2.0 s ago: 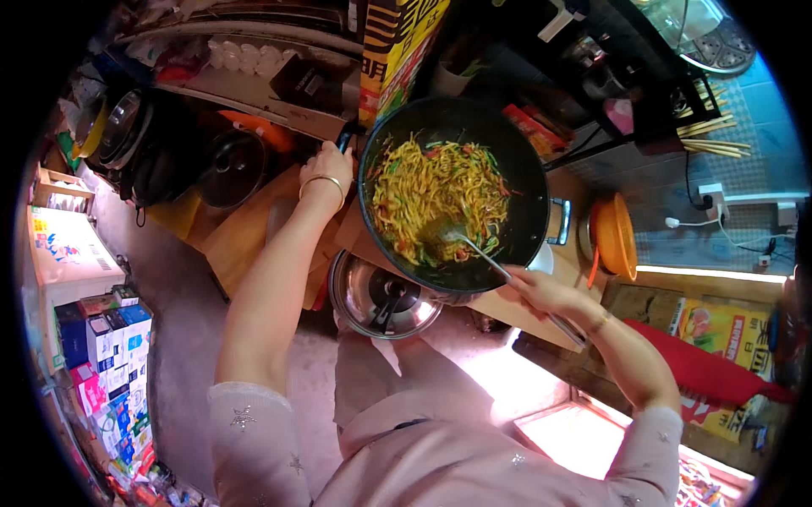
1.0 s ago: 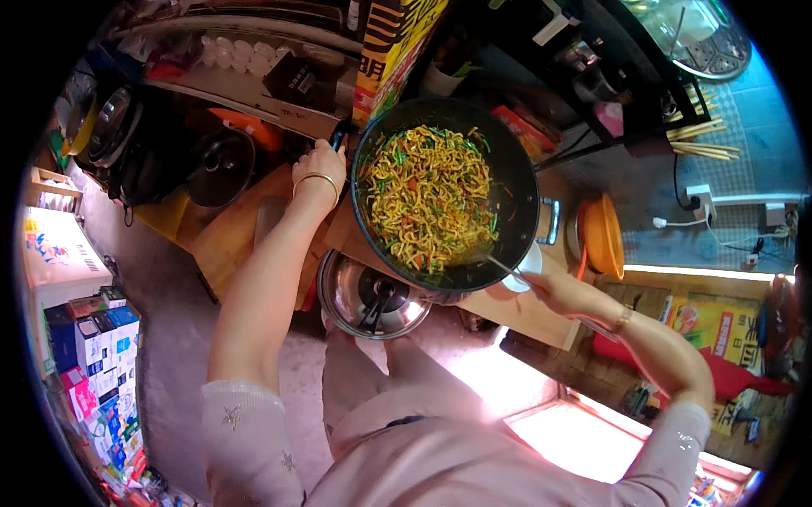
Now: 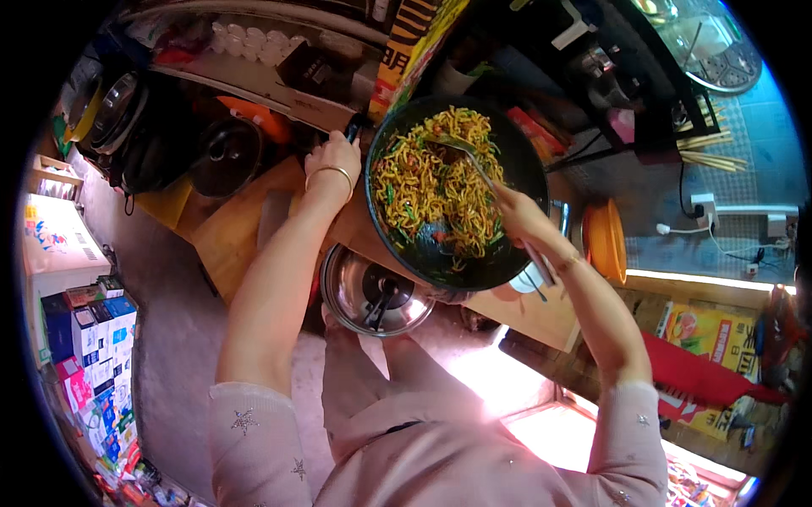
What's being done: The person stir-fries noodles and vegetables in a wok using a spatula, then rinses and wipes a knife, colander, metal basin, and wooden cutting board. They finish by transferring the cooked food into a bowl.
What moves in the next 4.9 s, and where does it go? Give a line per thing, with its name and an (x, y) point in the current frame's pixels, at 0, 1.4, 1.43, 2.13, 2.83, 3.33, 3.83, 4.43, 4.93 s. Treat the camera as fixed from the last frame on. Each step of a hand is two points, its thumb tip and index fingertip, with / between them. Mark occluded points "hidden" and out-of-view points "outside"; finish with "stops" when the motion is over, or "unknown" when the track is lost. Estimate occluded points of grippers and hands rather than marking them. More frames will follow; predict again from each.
metal spatula: (485, 177) (484, 158) (478, 160) (500, 257) (493, 185) (492, 209) (513, 225) (542, 233) (523, 183)
stir-fried noodles and vegetables: (441, 184) (429, 196) (427, 197) (440, 205) (446, 199) (446, 197) (436, 193) (426, 194) (428, 191)
left hand: (355, 142)/(338, 147) (351, 148)/(331, 157) (350, 148)/(330, 157) (350, 145)/(332, 152) (356, 139)/(337, 146) (383, 247)/(401, 250) (419, 246)/(436, 235) (407, 251)/(423, 231) (409, 250)/(429, 234)
right hand: (503, 206)/(493, 186) (504, 184)/(493, 172) (499, 182)/(486, 172) (530, 276)/(515, 260) (510, 223)/(497, 199) (521, 227)/(509, 207) (547, 254)/(532, 239) (574, 249)/(554, 224) (528, 190)/(516, 182)

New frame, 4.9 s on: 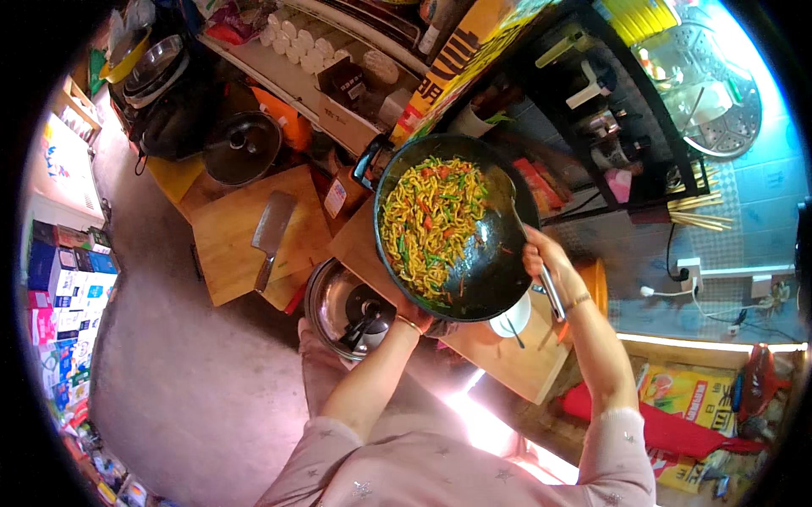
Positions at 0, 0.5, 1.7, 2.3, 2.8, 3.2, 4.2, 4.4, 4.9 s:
metal spatula: (523, 228) (511, 272) (512, 347) stops
stir-fried noodles and vegetables: (433, 222) (444, 236) hidden hidden hidden hidden hidden hidden hidden
domed steel wok lid: (357, 312) (361, 311) (459, 268) (490, 232) (474, 249) stops
green vegetable piece: hidden hidden hidden hidden (283, 265) (283, 265) (291, 264) (289, 277) (284, 328)
red vegetable piece: hidden hidden hidden hidden (312, 267) (312, 267) (331, 263) hidden hidden
left hand: (403, 275)/(425, 264) (370, 337)/(349, 315) (423, 276)/(406, 257) (491, 230)/(489, 189) (308, 298)/(329, 295) (331, 299)/(343, 292) (290, 273)/(284, 260) (290, 271)/(286, 266) (281, 304)/(279, 296)
right hand: (526, 236)/(516, 227) (546, 299)/(526, 280) (498, 386)/(494, 380) (456, 391)/(451, 387) (358, 315)/(368, 303) (338, 312)/(338, 303) (312, 265)/(317, 256) (312, 263)/(320, 260) (302, 328)/(299, 331)

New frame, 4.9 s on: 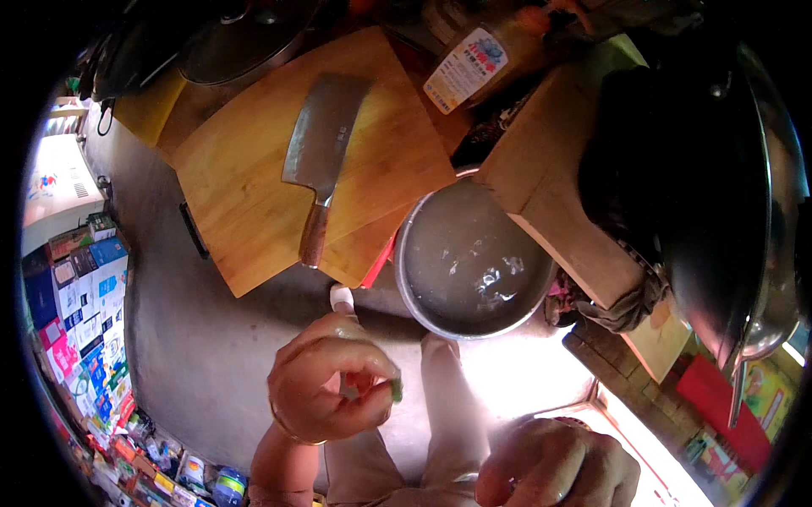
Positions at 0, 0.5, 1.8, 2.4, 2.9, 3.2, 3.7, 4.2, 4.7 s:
cleaver: (324, 142) (324, 142) (503, 261) (610, 429) (693, 443) outside outside outside outside
grey dishcloth: (624, 304) (624, 304) (624, 304) (631, 292) (634, 429) (629, 436) (631, 488) outside outside
left hand: (401, 372)/(393, 361) outside (360, 320)/(371, 315) (628, 309)/(666, 289) (624, 463)/(638, 443) (629, 458)/(646, 434) outside/(638, 492) outside outside
right hand: outside (409, 265)/(411, 249) (479, 293)/(483, 297) (550, 433)/(547, 435) (589, 470)/(591, 461) outside outside outside outside

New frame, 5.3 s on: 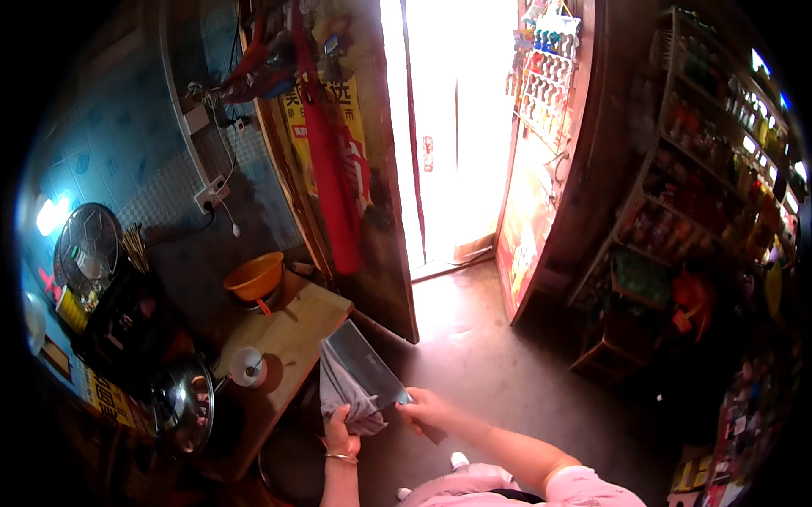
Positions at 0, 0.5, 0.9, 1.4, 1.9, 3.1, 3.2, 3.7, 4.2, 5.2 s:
cleaver: (365, 365) (350, 381) (353, 360) (430, 342) (389, 321) (307, 337) (303, 328) (297, 329) stops
grey dishcloth: (345, 393) (352, 397) (397, 400) (369, 383) (371, 382) (296, 347) (295, 338) (312, 311) (317, 322) (312, 405)
red-orange plastic skimmer: (263, 305) (263, 305) (263, 305) (263, 305) (263, 305) (263, 305) (263, 305) (263, 305) (271, 262) (289, 454)
orange plastic colander: (255, 276) (255, 276) (255, 276) (255, 276) (255, 276) (255, 276) (255, 276) (255, 281) (236, 290) (257, 287)
left hand: (344, 408)/(344, 394) (331, 391)/(345, 379) (385, 396)/(389, 391) (398, 386)/(392, 388) (370, 388)/(361, 370) (273, 340)/(279, 336) (276, 331)/(281, 329) (248, 297)/(253, 307) (242, 317)/(243, 317) (323, 467)/(323, 473)
right hand: (396, 407)/(401, 409) (410, 419)/(403, 407) (420, 427)/(424, 423) (415, 359)/(419, 359) (392, 311)/(393, 319) (326, 326)/(313, 325) (316, 319)/(308, 318) (286, 292)/(289, 300) (293, 303)/(294, 311) (306, 405)/(294, 407)

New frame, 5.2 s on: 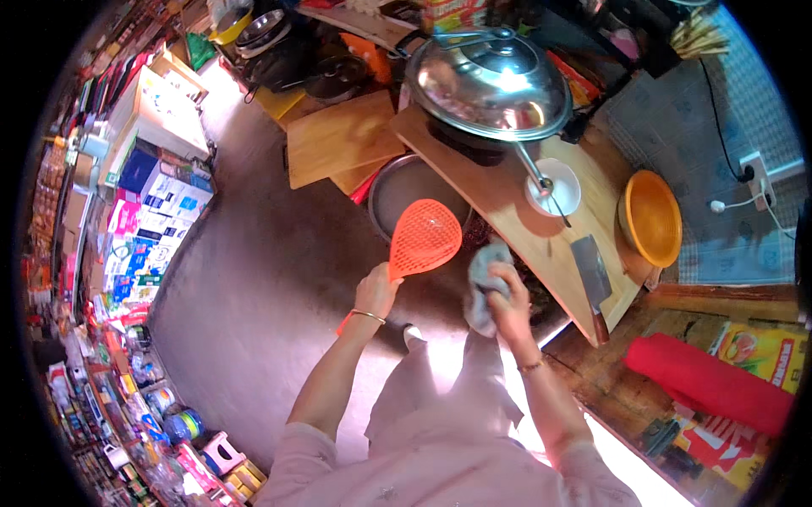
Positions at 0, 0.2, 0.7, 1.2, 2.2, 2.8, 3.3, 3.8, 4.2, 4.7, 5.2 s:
grey dishcloth: (486, 285) (378, 238) (353, 243) (345, 216) (366, 256) (414, 365) (516, 236) (490, 332) (570, 372) (582, 367) (558, 364)
red-orange plastic skimmer: (420, 243) (411, 228) (339, 275) (330, 271) (349, 321) (386, 293) hidden hidden hidden hidden hidden
orange plastic colander: (652, 218) (652, 218) (652, 218) (652, 218) (652, 218) (652, 218) (652, 218) (652, 218) (650, 216) (656, 214) (538, 289)
left hand: (399, 278)/(392, 273) (384, 295)/(376, 289) (349, 301)/(341, 294) (336, 306)/(353, 310) (336, 351)/(346, 360) (376, 289)/(384, 300) (434, 337)/(437, 339) (529, 340)/(530, 311) (624, 217)/(604, 204) (634, 188)/(630, 180) (477, 287)/(482, 282)
right hand: (484, 298)/(484, 277) (384, 274)/(375, 252) (360, 252)/(352, 235) (351, 243)/(353, 215) (372, 270)/(366, 249) (423, 365)/(422, 356) (522, 241)/(518, 240) (517, 324)/(512, 314) (583, 378)/(579, 367) (596, 368)/(593, 357) (576, 344)/(569, 333)

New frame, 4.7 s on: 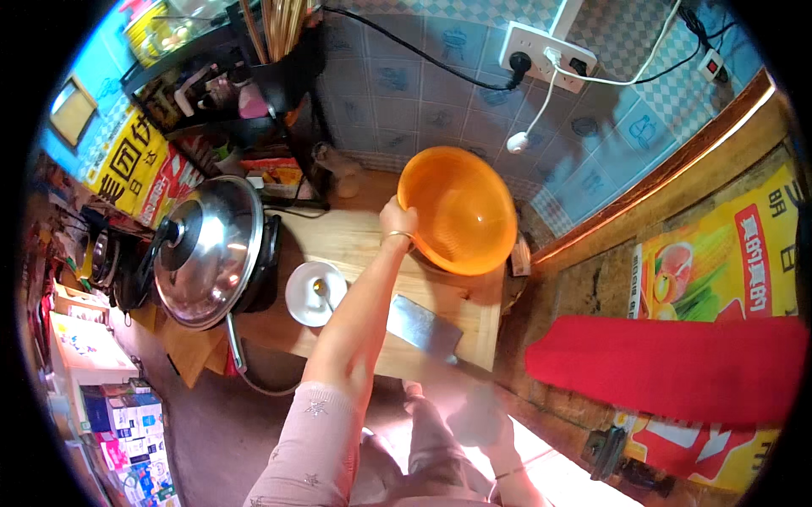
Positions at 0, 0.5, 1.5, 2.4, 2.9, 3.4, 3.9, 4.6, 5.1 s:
grey dishcloth: (477, 416) (439, 435) (154, 422) (178, 495) (165, 490) (221, 458) (223, 459) (179, 487) outside
orange plastic colander: (457, 210) (352, 398) (217, 423) outside outside (181, 506) (178, 499) outside outside
left hand: (411, 207)/(405, 199) (313, 418)/(319, 408) (247, 451)/(247, 454) (220, 497)/(216, 489) (192, 505)/(191, 505) outside outside outside outside
right hand: (497, 406)/(486, 398) (443, 410)/(431, 402) (167, 434)/(149, 420) (175, 494)/(157, 477) (182, 506)/outside (197, 444)/(192, 429) (221, 449)/(213, 426) outside outside

